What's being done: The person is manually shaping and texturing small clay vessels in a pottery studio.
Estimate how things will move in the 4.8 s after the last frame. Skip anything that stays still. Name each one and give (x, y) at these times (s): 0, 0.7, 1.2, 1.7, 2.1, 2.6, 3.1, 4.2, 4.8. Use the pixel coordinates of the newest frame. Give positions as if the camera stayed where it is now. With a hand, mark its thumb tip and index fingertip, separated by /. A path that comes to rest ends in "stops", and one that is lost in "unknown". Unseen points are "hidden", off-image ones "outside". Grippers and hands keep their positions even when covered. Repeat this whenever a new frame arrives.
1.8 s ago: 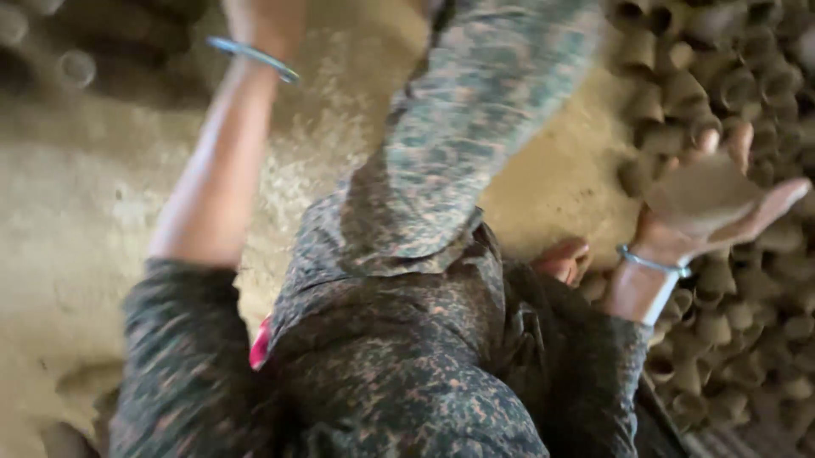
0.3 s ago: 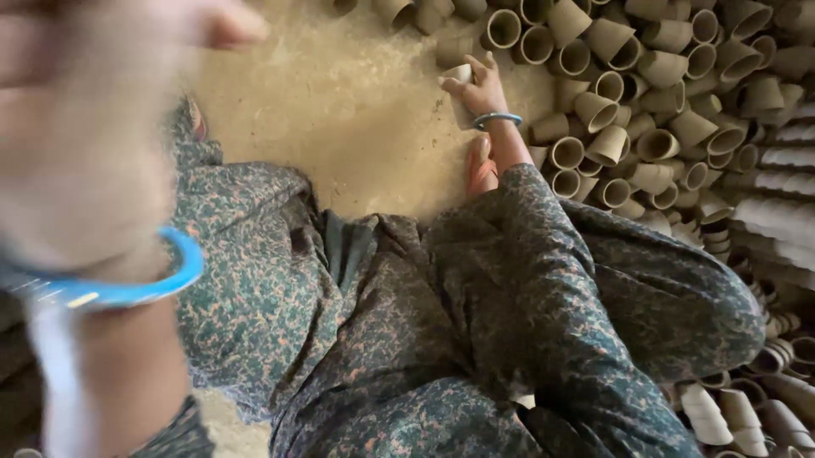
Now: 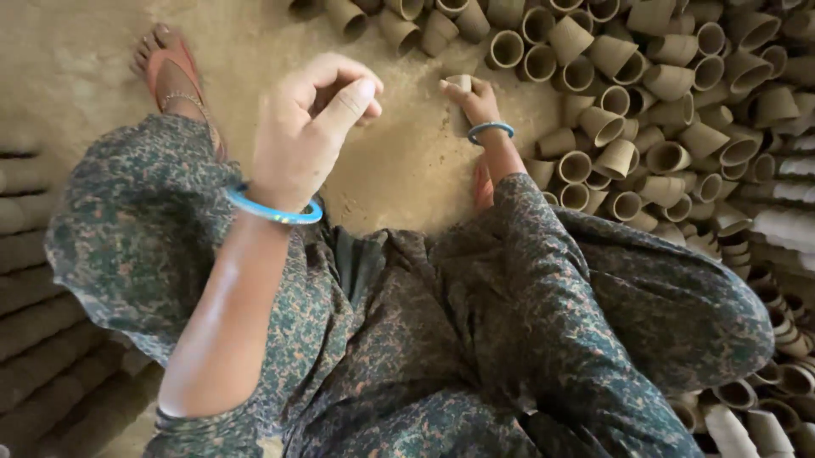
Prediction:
sandpaper piece: (458, 94) (448, 117) (410, 129) (409, 158) (422, 135) (425, 145) (404, 177) (400, 142) (411, 115)
small clay cup: (457, 75) (373, 80) (391, 123) (391, 137) (403, 136) (411, 128) (397, 157) (377, 131) (392, 143)
left hand: (365, 83)/(372, 92) (346, 32)/(363, 61) (375, 81)/(374, 101) (388, 102)/(392, 111) (387, 75)/(382, 92) (382, 109)/(383, 104) (390, 123)/(387, 122) (373, 74)/(398, 94) (377, 100)/(380, 108)
right hand: (443, 84)/(444, 85) (424, 122)/(409, 30) (366, 166)/(377, 72) (369, 178)/(375, 90) (416, 91)/(398, 47) (387, 146)/(408, 68) (357, 197)/(370, 113) (365, 188)/(362, 81) (373, 145)/(376, 41)

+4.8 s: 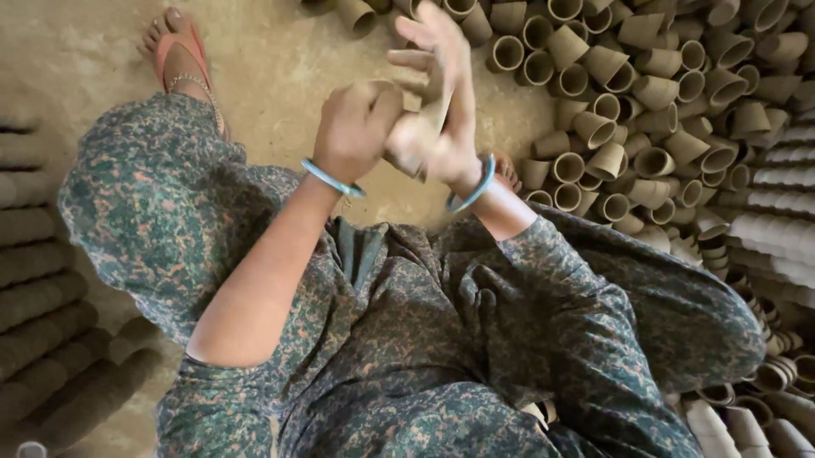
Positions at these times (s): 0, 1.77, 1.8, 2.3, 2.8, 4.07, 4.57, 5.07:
sandpaper piece: (434, 108) (438, 120) (438, 123) (437, 144) (436, 137) (460, 104) (467, 88) (475, 92)
small clay cup: (405, 137) hidden hidden (122, 317) (140, 328) hidden (113, 314) (113, 314)
small ribbed clay cup: (504, 53) (504, 53) (504, 53) (504, 53) (504, 53) (504, 53) (504, 53) (460, 51)
right hand: (394, 135)/(406, 33) (453, 55)/(416, 83) (453, 60)/(415, 86) (447, 84)/(413, 100) (441, 80)/(417, 86) (438, 103)/(468, 70) (450, 102)/(474, 68) (455, 105)/(473, 85)

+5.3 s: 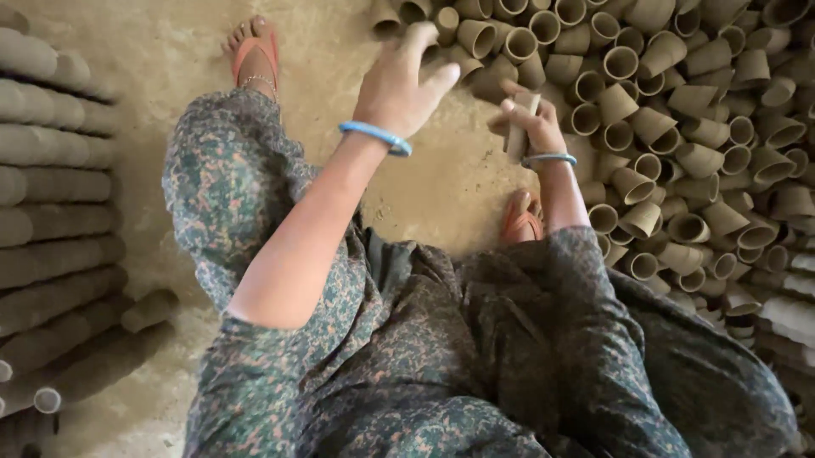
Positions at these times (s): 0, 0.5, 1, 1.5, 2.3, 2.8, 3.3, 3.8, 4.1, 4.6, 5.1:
sandpaper piece: (520, 123) (533, 128) (473, 153) (487, 163) (493, 158) (485, 171) (488, 144) (499, 161) (511, 118) (512, 129) (510, 133)
small ribbed clay cup: (514, 112) (466, 86) (458, 145) (477, 147) (477, 164) (465, 158) (462, 137) (481, 164) (480, 82) (503, 101) (501, 84)
left hand: (456, 72)/(435, 43) (455, 36)/(462, 65) (467, 86)/(457, 108) (460, 115)/(455, 124) (475, 122)/(457, 139) (467, 111)/(475, 134) (458, 108)/(465, 103) (481, 115)/(476, 110) (481, 74)/(474, 36) (487, 130)/(487, 114) (490, 119)/(494, 102)
right hand: (508, 107)/(505, 88) (454, 143)/(518, 51) (496, 106)/(479, 74) (458, 154)/(492, 87) (502, 94)/(461, 80) (430, 183)/(486, 71) (467, 130)/(494, 70) (497, 88)/(463, 100) (554, 86)/(530, 54) (542, 85)/(516, 61) (553, 82)/(524, 59)

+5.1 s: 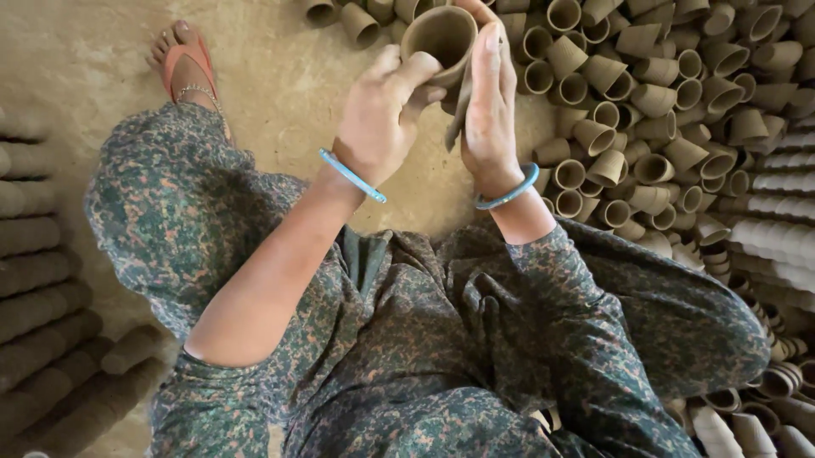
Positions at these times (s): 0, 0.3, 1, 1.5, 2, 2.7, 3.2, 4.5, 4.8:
sandpaper piece: (460, 102) hidden hidden hidden (477, 82) (463, 97) (447, 102) (451, 93) (443, 98)
small ribbed clay cup: (438, 48) (421, 30) (421, 34) (418, 35) (443, 55) (433, 68) (419, 82) (423, 86) (416, 83)
left hand: (436, 90)/(436, 69) (426, 64)/(415, 50) (425, 65)/(413, 48) (425, 66)/(411, 51) (445, 82)/(435, 63) (438, 109)/(440, 82) (416, 118)/(433, 104) (421, 117)/(427, 106) (422, 114)/(426, 105)
right hand: (495, 37)/(462, 15) (567, 32)/outside (531, 90)/(545, 62) (561, 36)/outside (467, 51)/(477, 8) (479, 27)/(437, 24) (464, 33)/(439, 29) (456, 34)/(446, 28) (457, 40)/(448, 33)

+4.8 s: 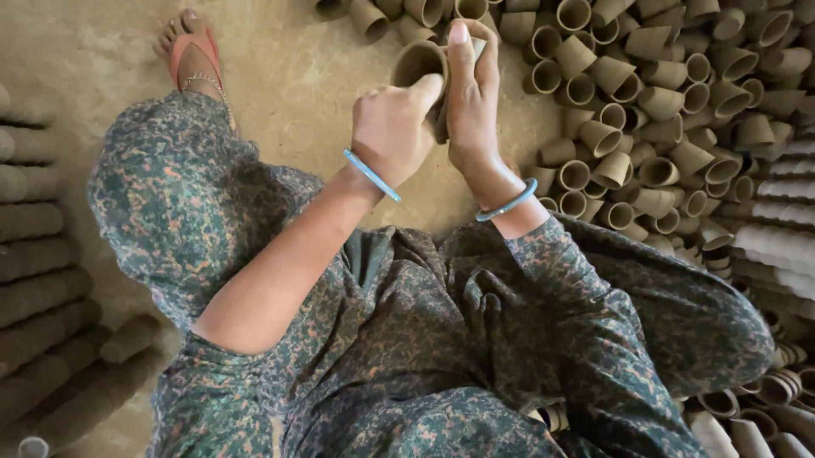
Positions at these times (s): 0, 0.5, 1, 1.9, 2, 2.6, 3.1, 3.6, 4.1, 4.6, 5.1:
sandpaper piece: (448, 92) (451, 87) (463, 71) (453, 74) (452, 71) (458, 80) (456, 80) (446, 85) (445, 86) (442, 87) (458, 76)
small ribbed clay cup: (422, 76) (423, 76) (431, 89) (422, 96) (430, 108) (438, 94) (428, 76) (418, 75) (417, 74) (417, 77) (427, 92)
left hand: (426, 107)/(431, 98) (428, 108)/(432, 97) (432, 117)/(436, 108) (426, 118)/(426, 112) (431, 133)/(433, 123) (431, 104)/(428, 93) (431, 110)/(426, 92) (430, 110)/(421, 95) (427, 106)/(422, 92) (424, 113)/(418, 100) (426, 124)/(421, 102)
right hand: (464, 33)/(455, 26) (463, 26)/(458, 19) (463, 21)/(460, 16) (449, 41)/(451, 33) (447, 38)/(444, 36) (459, 27)/(444, 29) (465, 31)/(453, 19) (447, 39)/(445, 17) (445, 39)/(445, 18) (442, 40)/(434, 32) (447, 30)/(442, 36)

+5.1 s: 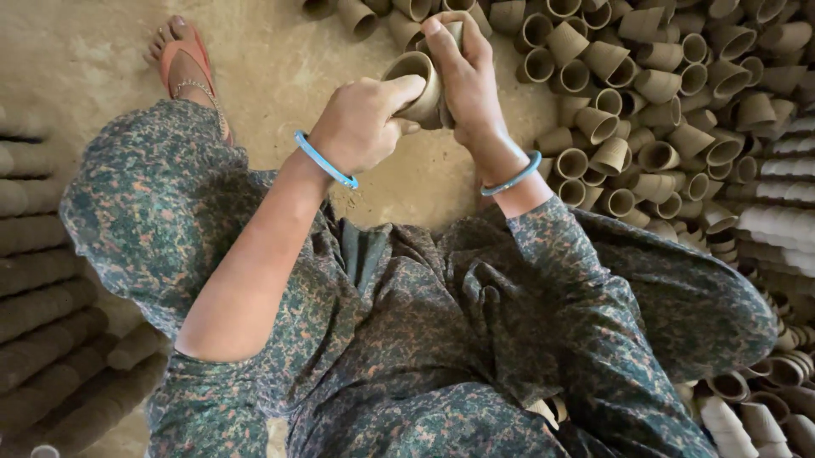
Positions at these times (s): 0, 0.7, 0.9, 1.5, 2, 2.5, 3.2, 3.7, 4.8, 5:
sandpaper piece: (446, 70) (460, 119) (428, 68) (423, 94) (424, 79) (459, 92) (441, 49) (384, 109) hidden hidden
small ribbed clay cup: (415, 88) (429, 116) (427, 108) (397, 52) (394, 37) (423, 42) outside outside (365, 15) (360, 1)
left hand: (415, 120)/(409, 98) (413, 143)/(433, 124) (419, 132)/(428, 106) (415, 47)/(418, 56) (399, 16)/(400, 45) (461, 58)/(443, 54) outside outside outside outside
right hand: (432, 24)/(428, 30) (408, 52)/(389, 74) (422, 37)/(387, 65) (446, 40)/(428, 29) (416, 43)/(422, 9) outside/(419, 8) (422, 65)/outside (376, 98)/(376, 13) (405, 71)/outside (385, 84)/outside

